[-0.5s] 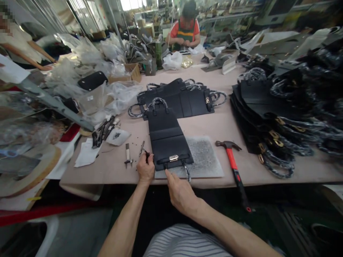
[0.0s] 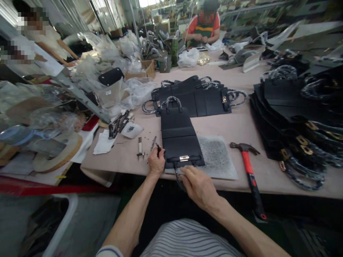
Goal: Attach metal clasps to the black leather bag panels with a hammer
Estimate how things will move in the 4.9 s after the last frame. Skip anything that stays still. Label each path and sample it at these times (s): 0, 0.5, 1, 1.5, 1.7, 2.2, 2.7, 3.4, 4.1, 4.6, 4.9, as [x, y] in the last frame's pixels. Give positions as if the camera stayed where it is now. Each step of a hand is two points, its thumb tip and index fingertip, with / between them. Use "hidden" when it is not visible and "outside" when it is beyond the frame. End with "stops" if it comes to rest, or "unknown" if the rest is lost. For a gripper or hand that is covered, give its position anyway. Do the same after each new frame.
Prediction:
two-pronged steel punch: [140, 148] [140, 148] [141, 147] [142, 146] [139, 149] [153, 156] [156, 156] [159, 158] [158, 159] [165, 155] [168, 154]
flat dark steel chisel: [159, 150] [158, 140] stops
left hand: [163, 149]/[162, 148] [160, 144]/[160, 144] [149, 138]/[148, 140] [145, 152]/[140, 152] [146, 146]/[142, 148] [162, 158]/[161, 154] [165, 158]/[163, 155] [166, 160]/[165, 157] [165, 160]/[165, 158] [169, 157]/[170, 155] [170, 156]/[172, 154]
right hand: [182, 175]/[179, 169] [189, 164]/[187, 154] stops

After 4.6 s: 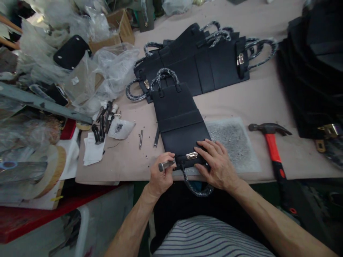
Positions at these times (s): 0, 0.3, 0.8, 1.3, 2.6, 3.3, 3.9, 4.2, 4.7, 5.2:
claw hammer with red and black handle: [275, 159] [275, 159] [275, 159] [282, 166] hidden [276, 147] [277, 152] stops
two-pronged steel punch: [167, 165] [171, 162] [170, 159] [173, 158] [174, 158] [172, 159] [173, 159] [157, 160] [192, 151] [196, 153]
left hand: [173, 164]/[174, 162] [175, 161]/[177, 160] [174, 163]/[177, 161] [174, 164]/[178, 160] [175, 164]/[178, 159] [176, 163]/[177, 158] [176, 161]/[178, 157] [170, 162]/[168, 158] [204, 155]/[202, 149] [208, 155]/[205, 150]
right hand: [197, 164]/[195, 149] [198, 164]/[195, 149] [243, 149]/[246, 138] [268, 160]/[271, 161] unknown

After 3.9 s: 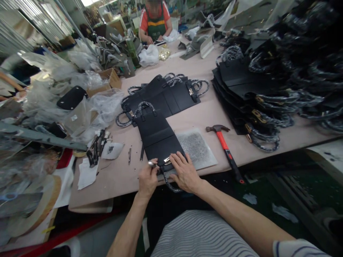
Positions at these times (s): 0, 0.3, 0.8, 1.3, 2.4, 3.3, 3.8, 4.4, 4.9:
two-pronged steel punch: [153, 165] [140, 167] [164, 156] [167, 157] [172, 158] [172, 159] [172, 155] [178, 149] [177, 149]
left hand: [156, 166]/[157, 163] [150, 166]/[149, 164] [172, 157]/[171, 153] [176, 157]/[174, 154] [178, 158]/[178, 155] [178, 158]/[178, 156] [178, 156]/[179, 153] [181, 154]/[182, 151] [181, 155]/[182, 151]
right hand: [171, 174]/[169, 157] [172, 174]/[169, 157] [181, 170]/[183, 161] [183, 170]/[182, 163] [183, 169]/[181, 162] [183, 169]/[181, 162] [183, 169]/[181, 162] [184, 171]/[183, 163] [211, 173]/[208, 170]

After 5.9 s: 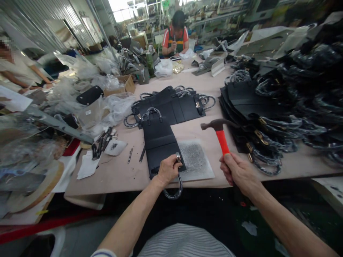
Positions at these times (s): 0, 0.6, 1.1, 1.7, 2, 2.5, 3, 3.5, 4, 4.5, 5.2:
claw hammer with red and black handle: [228, 158] [215, 172] [228, 173] [273, 160] [222, 168] [219, 155] stops
two-pronged steel punch: [178, 158] [178, 160] [179, 160] [180, 160] [180, 159] [179, 160] [175, 152] [170, 149] [145, 156] [134, 165] [135, 167]
left hand: [179, 163]/[182, 160] [180, 164]/[182, 161] [179, 164]/[182, 162] [180, 163]/[183, 161] [180, 163]/[182, 161] [180, 162]/[182, 159] [178, 155]/[180, 155] [174, 151]/[173, 152] [149, 154]/[148, 156] [137, 162]/[139, 164] [137, 163]/[139, 166]
right hand: [223, 155]/[222, 163] [217, 169]/[225, 177] [219, 173]/[228, 179] [244, 157]/[245, 166] [212, 169]/[222, 176] [212, 156]/[214, 153] [183, 169]/[183, 155] [183, 168]/[180, 158] [186, 167]/[184, 155] [170, 196]/[169, 184] [168, 195]/[172, 199]

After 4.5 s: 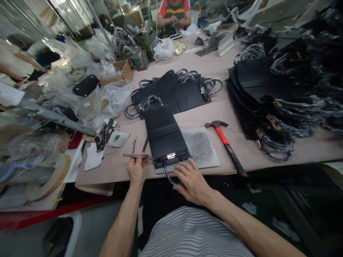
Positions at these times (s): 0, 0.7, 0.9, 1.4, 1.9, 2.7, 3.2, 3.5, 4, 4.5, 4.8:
black leather bag panel with handles and clasp: [164, 133] [162, 134] [163, 135] [162, 135] [163, 135] [164, 134] [165, 135] [167, 140] [167, 142] [168, 139] [168, 135]
two-pronged steel punch: [137, 156] [140, 157] [131, 157] [125, 152] [124, 154] stops
left hand: [141, 153]/[142, 155] [140, 154]/[143, 157] [133, 155]/[134, 161] [125, 158]/[125, 158] [166, 160]/[164, 159] [154, 165]/[163, 165] [156, 167]/[164, 165] [158, 173]/[166, 169] [161, 177]/[167, 171] [161, 173]/[167, 166] [159, 168]/[164, 162]
right hand: [175, 184]/[174, 173] [173, 184]/[177, 187] [174, 184]/[177, 189] [173, 184]/[176, 188] [178, 156]/[178, 153] [184, 156]/[181, 157] [188, 159]/[185, 164] [189, 168]/[184, 170] [191, 171]/[184, 170] [191, 166]/[182, 161] [189, 163]/[180, 157]

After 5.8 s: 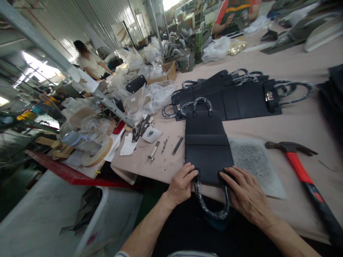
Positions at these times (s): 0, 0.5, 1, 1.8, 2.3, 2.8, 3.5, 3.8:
flat dark steel chisel: [177, 146] [177, 146] [179, 143] [191, 161] [195, 166] [196, 166] [202, 168] [206, 169]
left hand: [189, 182]/[198, 173] [176, 147]/[172, 146] [179, 151]/[176, 149] [200, 167]/[198, 163] [202, 171]/[201, 168] [202, 170]/[202, 168] [205, 172]/[207, 170] [207, 172]/[209, 170]

